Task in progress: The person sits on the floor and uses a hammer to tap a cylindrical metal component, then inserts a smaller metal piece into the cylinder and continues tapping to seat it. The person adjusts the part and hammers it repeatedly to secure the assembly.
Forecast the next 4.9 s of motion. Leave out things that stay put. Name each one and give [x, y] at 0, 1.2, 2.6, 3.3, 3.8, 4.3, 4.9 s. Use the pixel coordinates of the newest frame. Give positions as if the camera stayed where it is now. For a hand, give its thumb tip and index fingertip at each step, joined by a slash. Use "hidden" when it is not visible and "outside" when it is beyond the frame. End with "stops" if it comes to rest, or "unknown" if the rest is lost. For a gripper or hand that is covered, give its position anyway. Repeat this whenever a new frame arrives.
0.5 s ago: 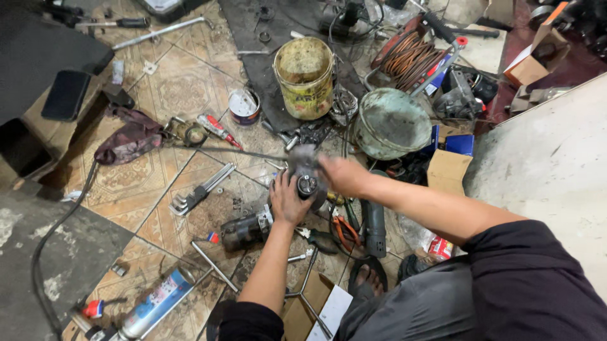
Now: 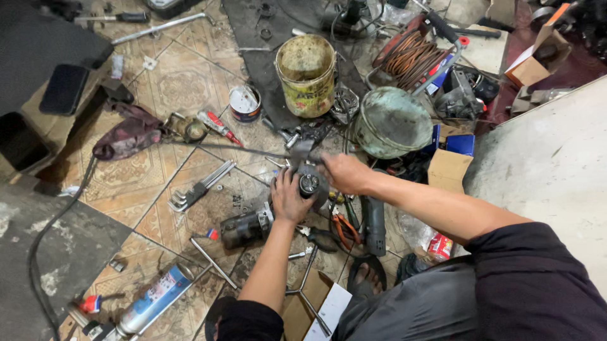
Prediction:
steel hammer with dark handle: [309, 157] [310, 171] [309, 167] [314, 176] [307, 177] [312, 178] [322, 203]
right hand: [316, 169]/[322, 164] [320, 181]/[322, 171] [321, 182]/[324, 171] [330, 187]/[328, 174] [322, 189]/[322, 176] [326, 192]/[334, 183] [339, 204]/[341, 195]

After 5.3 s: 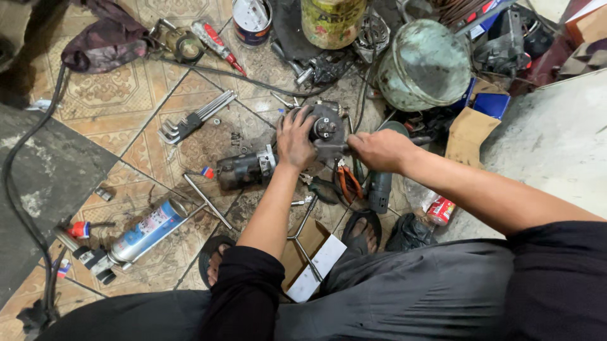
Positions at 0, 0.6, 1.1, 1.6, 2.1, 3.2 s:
steel hammer with dark handle: [336, 151] [369, 138] [344, 133] [341, 137] [335, 186] [338, 191]
metal cylinder assembly with round disc: [324, 130] [307, 132] [292, 135] stops
left hand: [321, 142]/[316, 116] [311, 150]/[306, 114] [299, 149]/[286, 121] [295, 151]/[292, 121] [287, 150]/[284, 131] [288, 133]/[283, 127]
right hand: [362, 152]/[358, 143] [381, 154]/[384, 141] [341, 156]/[343, 140] [338, 160]/[337, 144] [332, 199]/[335, 186] [312, 144]/[310, 131]

